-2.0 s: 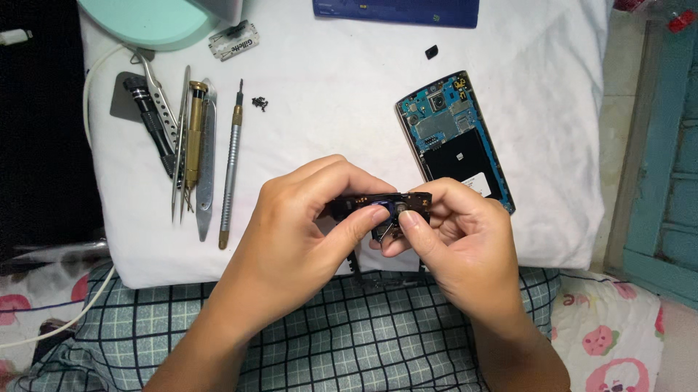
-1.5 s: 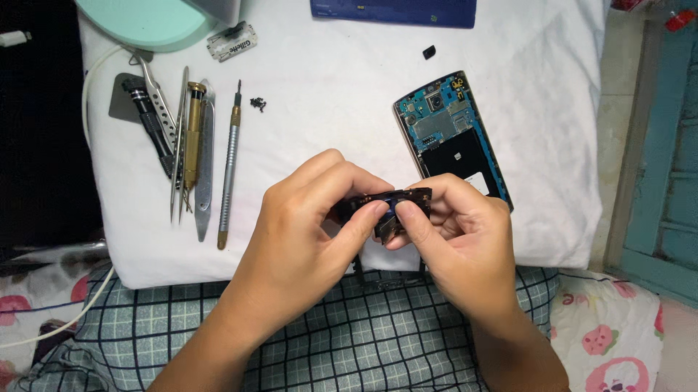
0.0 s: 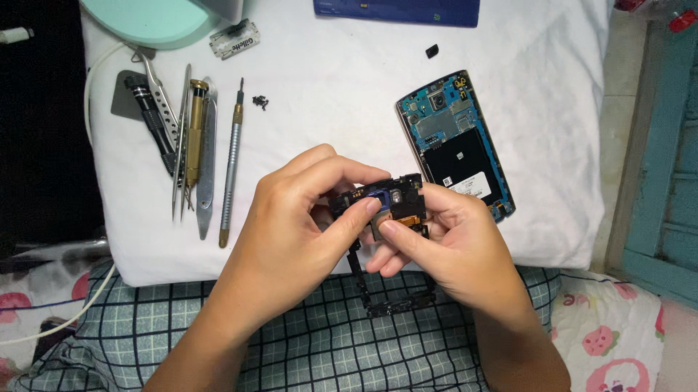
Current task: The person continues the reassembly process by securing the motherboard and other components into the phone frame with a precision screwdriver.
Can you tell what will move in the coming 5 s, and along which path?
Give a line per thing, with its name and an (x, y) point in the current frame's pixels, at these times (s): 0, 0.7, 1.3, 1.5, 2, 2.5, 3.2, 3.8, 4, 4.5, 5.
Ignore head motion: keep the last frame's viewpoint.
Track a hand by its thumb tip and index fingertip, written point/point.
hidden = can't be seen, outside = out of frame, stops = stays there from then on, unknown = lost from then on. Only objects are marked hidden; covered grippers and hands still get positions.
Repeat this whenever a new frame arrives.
black plastic phone midframe: (384, 221) (393, 218) (393, 217) (392, 217) (390, 214) (393, 215) (395, 212) (396, 221) (392, 226) (395, 228) (395, 231)
left hand: (375, 202)/(387, 184) (378, 228)/(390, 202) (380, 226)/(387, 196) (380, 225)/(390, 193) (380, 224)/(386, 200) (383, 222)/(389, 206) (373, 200)/(401, 181) (370, 201)/(395, 181) (368, 199)/(389, 178) (373, 205)/(393, 180) (372, 206)/(393, 178)
right hand: (380, 228)/(377, 219) (390, 224)/(395, 206) (390, 229)/(398, 208) (389, 230)/(398, 212) (388, 228)/(396, 209) (394, 229)/(406, 213) (383, 223)/(392, 199) (384, 235)/(376, 232) (399, 230)/(380, 230) (386, 237)/(380, 253) (392, 235)/(383, 254)

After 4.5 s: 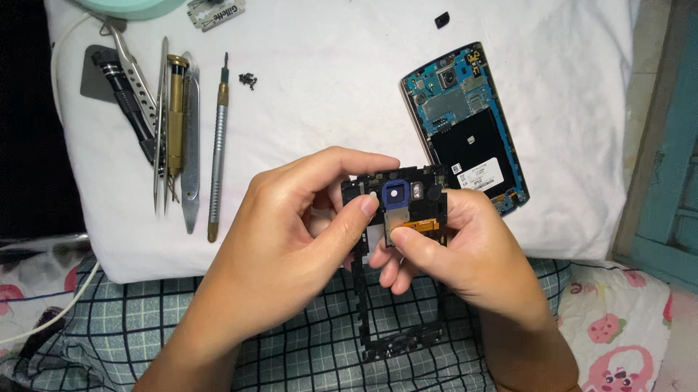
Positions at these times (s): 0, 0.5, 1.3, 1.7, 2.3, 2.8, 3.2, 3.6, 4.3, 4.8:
black plastic phone midframe: (397, 222) (397, 226) (401, 209) (418, 208) (413, 205) (393, 202) (395, 203) (392, 207) (404, 216) (417, 217)
small black square part: (442, 20) (442, 20) (442, 20) (414, 40) (370, 73) (334, 176) (341, 171) hidden hidden hidden
left hand: (373, 199)/(395, 170) (372, 199)/(395, 168) (385, 174)/(405, 152) (430, 32)/(405, 13) (367, 82)/(352, 81) (354, 180)/(353, 129) (337, 169)/(340, 170) (370, 178)/(372, 178) (383, 197)/(385, 188) (390, 210)/(399, 193)
right hand: (387, 231)/(381, 248) (394, 230)/(384, 249) (388, 208)/(394, 206) (413, 198)/(406, 193) (408, 197)/(409, 183) (389, 195)/(392, 180) (391, 198)/(396, 177) (390, 203)/(397, 177) (387, 209)/(389, 193) (392, 214)/(403, 206)

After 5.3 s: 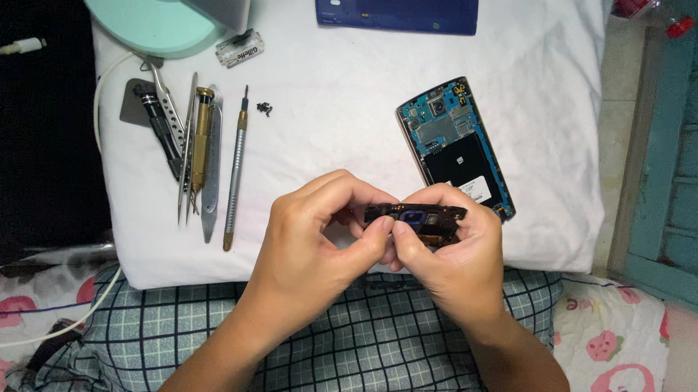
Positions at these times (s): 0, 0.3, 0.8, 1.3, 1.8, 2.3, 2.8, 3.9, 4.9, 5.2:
black plastic phone midframe: (413, 226) (419, 227) (423, 228) (430, 233) (434, 249) (435, 252) (429, 262) (394, 219) (425, 239) (447, 339)
left hand: (390, 222)/(392, 215) (394, 224)/(395, 222) (396, 222)/(396, 220) (397, 229)/(392, 229) (401, 242)/(397, 245) (404, 249)/(408, 239) (402, 255)/(394, 253) (372, 208)/(366, 209) (387, 230)/(390, 228) (401, 387)/(405, 371)
right hand: (392, 222)/(401, 220) (391, 223)/(401, 223) (398, 224)/(407, 220) (404, 229)/(409, 224) (407, 244)/(415, 243) (408, 249)/(421, 247) (399, 256)/(411, 258) (386, 211)/(395, 202) (408, 235)/(421, 222) (449, 377)/(439, 332)

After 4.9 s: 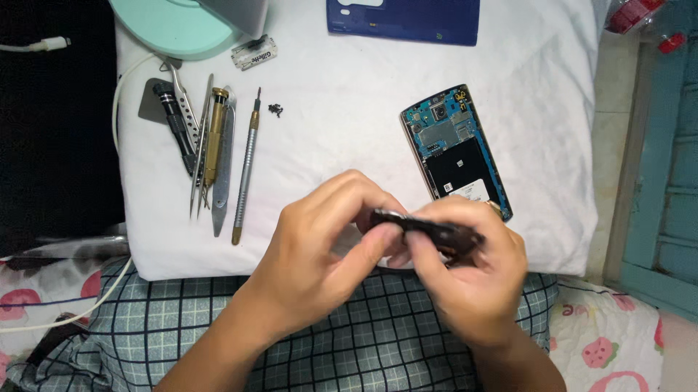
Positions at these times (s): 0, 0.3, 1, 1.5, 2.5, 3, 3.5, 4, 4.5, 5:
black plastic phone midframe: (428, 234) (448, 324) (449, 304) (449, 263) (427, 232) (439, 243) (443, 258) (439, 257) (408, 235) (411, 225)
left hand: (393, 224)/(396, 223) (408, 360)/(410, 349) (373, 326)/(377, 317) (414, 265)/(417, 259) (397, 246)/(381, 249) (399, 249)/(393, 248) (401, 265)/(396, 262) (404, 255)/(394, 260) (389, 219)/(377, 221) (387, 209)/(374, 222)
right hand: (411, 232)/(424, 220) (450, 364)/(441, 321) (431, 335)/(439, 317) (424, 261)/(437, 249) (408, 238)/(413, 239) (413, 243)/(427, 235) (417, 256)/(427, 252) (416, 250)/(425, 247) (409, 225)/(407, 173) (404, 224)/(418, 199)

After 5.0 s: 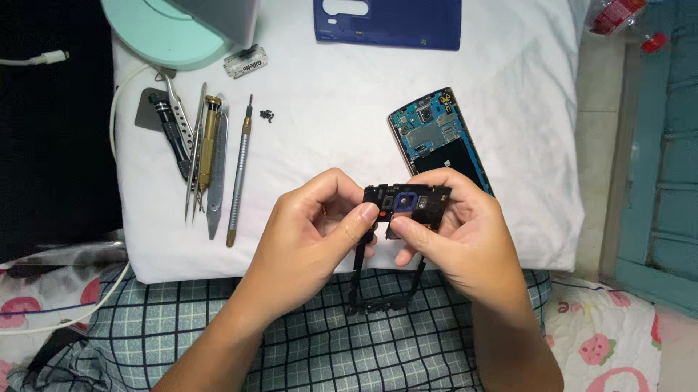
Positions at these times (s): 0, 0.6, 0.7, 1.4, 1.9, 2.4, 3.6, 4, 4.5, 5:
black plastic phone midframe: (399, 223) (379, 200) (408, 188) (490, 138) (449, 146) (411, 172) (406, 169) (405, 168) (406, 168) (399, 167)
opened phone body with blue motherboard: (440, 154) (440, 154) (440, 154) (423, 164) (398, 170) (426, 171) (419, 167) (419, 166) (419, 167) (413, 166)
left hand: (374, 208)/(363, 221) (333, 173)/(324, 190) (341, 175)/(346, 166) (383, 170)/(421, 119) (358, 211)/(363, 142) (335, 149)/(347, 120) (377, 217)/(373, 131) (370, 211)/(369, 137) (371, 214)/(363, 119) (360, 213)/(355, 116)
right hand: (393, 223)/(406, 198) (431, 227)/(329, 203) (448, 228)/(346, 194) (546, 154)/(451, 146) (511, 179)/(458, 158) (419, 213)/(432, 143) (425, 207)/(428, 137) (425, 205)/(429, 136) (461, 202)/(466, 125) (455, 204)/(460, 128)

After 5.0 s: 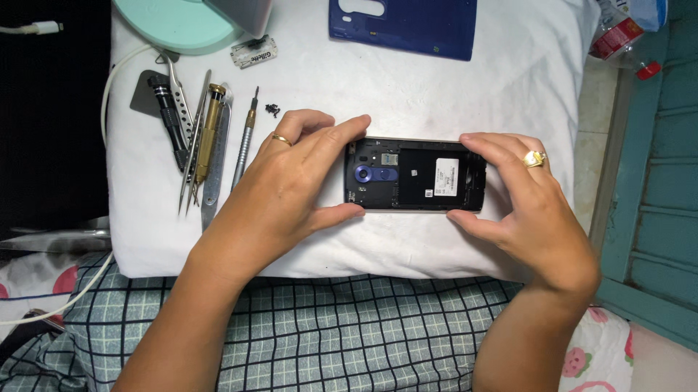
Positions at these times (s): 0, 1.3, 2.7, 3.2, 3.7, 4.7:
black plastic phone midframe: (401, 174) (402, 196) (393, 261) (401, 258) (417, 241) (395, 163)
opened phone body with blue motherboard: (416, 174) (414, 196) (392, 266) (399, 268) (414, 251) (393, 176)
left hand: (358, 218)/(362, 119) (358, 183)/(356, 162) (380, 239)/(371, 239) (387, 225)/(363, 229) (395, 233)/(363, 245) (361, 176)/(345, 199)
right hand: (453, 214)/(464, 140) (459, 186)/(453, 182) (416, 248)/(419, 247) (443, 199)/(428, 226) (465, 184)/(454, 219) (412, 205)/(403, 208)

